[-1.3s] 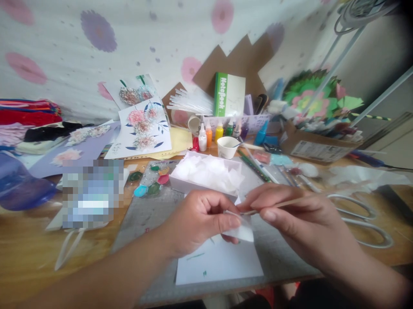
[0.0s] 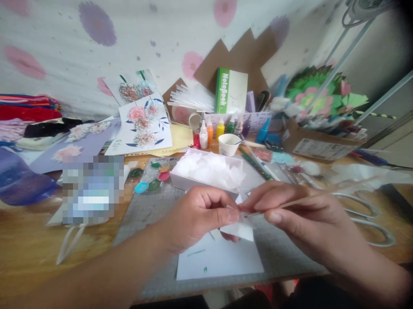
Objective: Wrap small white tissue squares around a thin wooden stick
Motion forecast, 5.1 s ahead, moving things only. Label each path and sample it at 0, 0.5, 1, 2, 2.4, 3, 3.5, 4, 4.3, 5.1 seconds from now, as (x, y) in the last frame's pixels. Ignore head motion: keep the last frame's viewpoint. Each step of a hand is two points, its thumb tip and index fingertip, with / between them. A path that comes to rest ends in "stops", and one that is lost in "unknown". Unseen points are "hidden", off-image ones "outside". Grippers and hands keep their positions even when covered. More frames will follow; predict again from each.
thin wooden stick: (294, 203) (305, 199) (304, 204) (306, 200) (306, 199) (311, 204) (312, 206) (303, 210) (295, 183) (279, 151)
white tissue square: (239, 228) (238, 213) (236, 208) (229, 209) (229, 209) (232, 207) (236, 209) (228, 201) (229, 199) (224, 196)
left hand: (244, 217)/(236, 223) (242, 208)/(234, 211) (240, 204)/(232, 206) (237, 199)/(232, 206) (237, 200)/(231, 207) (238, 199)/(230, 204) (242, 208)/(231, 203) (240, 207)/(232, 192) (238, 207)/(229, 186) (233, 200)/(224, 186)
right hand: (259, 216)/(255, 215) (266, 208)/(262, 213) (258, 214)/(255, 212) (256, 210)/(257, 208) (259, 210)/(257, 208) (257, 211)/(254, 209) (258, 210)/(255, 212) (249, 208)/(243, 210) (248, 192)/(246, 197) (244, 160)/(243, 163)

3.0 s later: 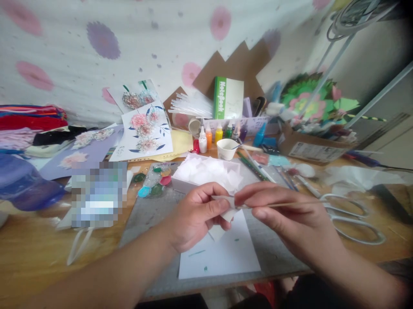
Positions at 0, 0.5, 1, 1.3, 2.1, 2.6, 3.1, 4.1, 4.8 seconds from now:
thin wooden stick: (294, 204) (294, 206) (288, 209) (283, 185) (272, 156) (275, 182) (263, 174) (279, 164) (283, 180)
white tissue square: (228, 209) (231, 210) (225, 203) (226, 201) (222, 199) (218, 188) (218, 186) (221, 192) (221, 199)
left hand: (234, 201)/(227, 206) (237, 209)/(228, 205) (236, 208)/(229, 195) (234, 208)/(227, 189) (230, 202)/(222, 189) (229, 195)/(218, 181) (226, 194)/(218, 179) (225, 194)/(220, 178) (232, 201)/(228, 198)
right hand: (249, 211)/(246, 210) (250, 211)/(247, 212) (244, 209)/(238, 211) (243, 195)/(240, 199) (240, 164)/(240, 167) (230, 187)/(224, 191) (230, 183)/(226, 188) (248, 171)/(246, 176) (242, 195)/(241, 199)

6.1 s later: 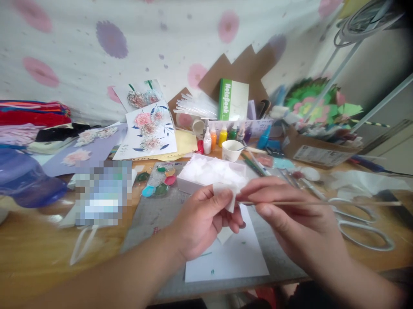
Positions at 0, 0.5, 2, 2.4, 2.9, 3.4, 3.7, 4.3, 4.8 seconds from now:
thin wooden stick: (313, 203) (308, 215) (293, 191) (291, 192) (295, 188) (297, 188) (301, 186) (303, 187) (294, 191)
white tissue square: (226, 196) (225, 196) (234, 201) (237, 201) (241, 204) (241, 200) (240, 199) (242, 202) (243, 207)
left hand: (235, 188)/(239, 206) (236, 188)/(238, 205) (240, 208)/(235, 207) (232, 195)/(228, 202) (244, 209)/(233, 202) (241, 204)/(230, 208) (241, 202)/(231, 206) (242, 203)/(232, 206) (242, 204)/(237, 209)
right hand: (253, 208)/(248, 206) (250, 216)/(246, 214) (247, 198)/(247, 206) (251, 201)/(250, 207) (258, 202)/(259, 205) (260, 202)/(261, 202) (267, 195)/(268, 198) (267, 196)/(269, 201) (256, 200)/(256, 204)

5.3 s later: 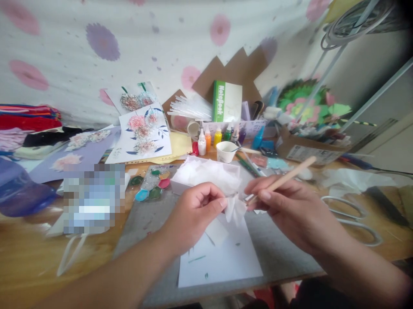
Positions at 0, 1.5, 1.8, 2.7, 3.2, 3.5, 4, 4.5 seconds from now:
thin wooden stick: (283, 179) (278, 193) (272, 188) (275, 188) (278, 187) (279, 182) (281, 188) (280, 191)
white tissue square: (235, 209) (222, 200) (223, 198) (224, 196) (225, 196) stops
left hand: (227, 199)/(223, 209) (217, 185)/(217, 197) (217, 185)/(217, 196) (228, 195)/(219, 194) (228, 196)/(221, 195) (227, 195)/(222, 195) (228, 196)/(220, 196) (229, 196)/(218, 197)
right hand: (258, 193)/(257, 194) (229, 202)/(225, 204) (233, 196)/(226, 199) (236, 197)/(230, 198) (238, 195)/(232, 199) (241, 193)/(238, 198) (237, 196)/(232, 199) (237, 200)/(233, 202)

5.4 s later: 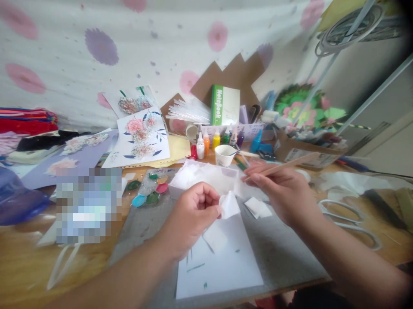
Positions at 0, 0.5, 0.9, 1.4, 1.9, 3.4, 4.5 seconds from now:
thin wooden stick: (281, 167) (272, 161) (290, 184) (281, 203) (284, 187) (272, 182) (307, 198)
white tissue square: (229, 205) (225, 203) (227, 203) (228, 208) (228, 202) (233, 205) (269, 226)
left hand: (224, 208)/(218, 203) (220, 205)/(217, 202) (222, 205)/(221, 203) (222, 207)/(222, 209) (220, 203)/(218, 208) (222, 211)/(222, 209) (253, 251)/(251, 243)
right hand: (249, 174)/(248, 180) (241, 165)/(239, 167) (246, 187)/(245, 189) (238, 201)/(231, 204) (245, 198)/(245, 204) (242, 195)/(243, 204) (287, 217)/(285, 216)

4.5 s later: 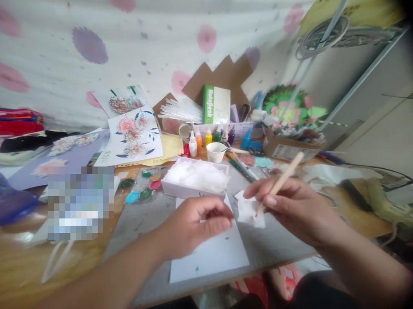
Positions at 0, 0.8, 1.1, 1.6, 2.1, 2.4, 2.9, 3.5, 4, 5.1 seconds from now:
thin wooden stick: (280, 183) (260, 173) (256, 157) (255, 155) (248, 154) (294, 158) (286, 188) (270, 177) stops
white tissue square: (250, 209) (236, 200) (228, 173) (226, 166) (219, 169) hidden hidden hidden hidden hidden
white tissue square: (204, 229) (204, 229) (204, 229) (204, 229) (204, 229) (209, 229) (222, 208) (218, 198) (220, 199) (222, 204)
left hand: (235, 231)/(237, 227) (219, 204)/(216, 213) (231, 279)/(226, 280) (226, 299)/(216, 294) (218, 229)/(220, 234) (206, 234)/(215, 228) (226, 215)/(209, 212) (224, 208)/(203, 208) (225, 211)/(202, 209) (227, 217)/(205, 211)
right hand: (264, 200)/(262, 200) (246, 186)/(246, 188) (233, 163)/(232, 167) (232, 159)/(232, 166) (223, 164)/(225, 167) (255, 166)/(254, 168) (260, 202)/(258, 205) (242, 192)/(241, 194) (243, 195)/(242, 199) (241, 196)/(241, 202)

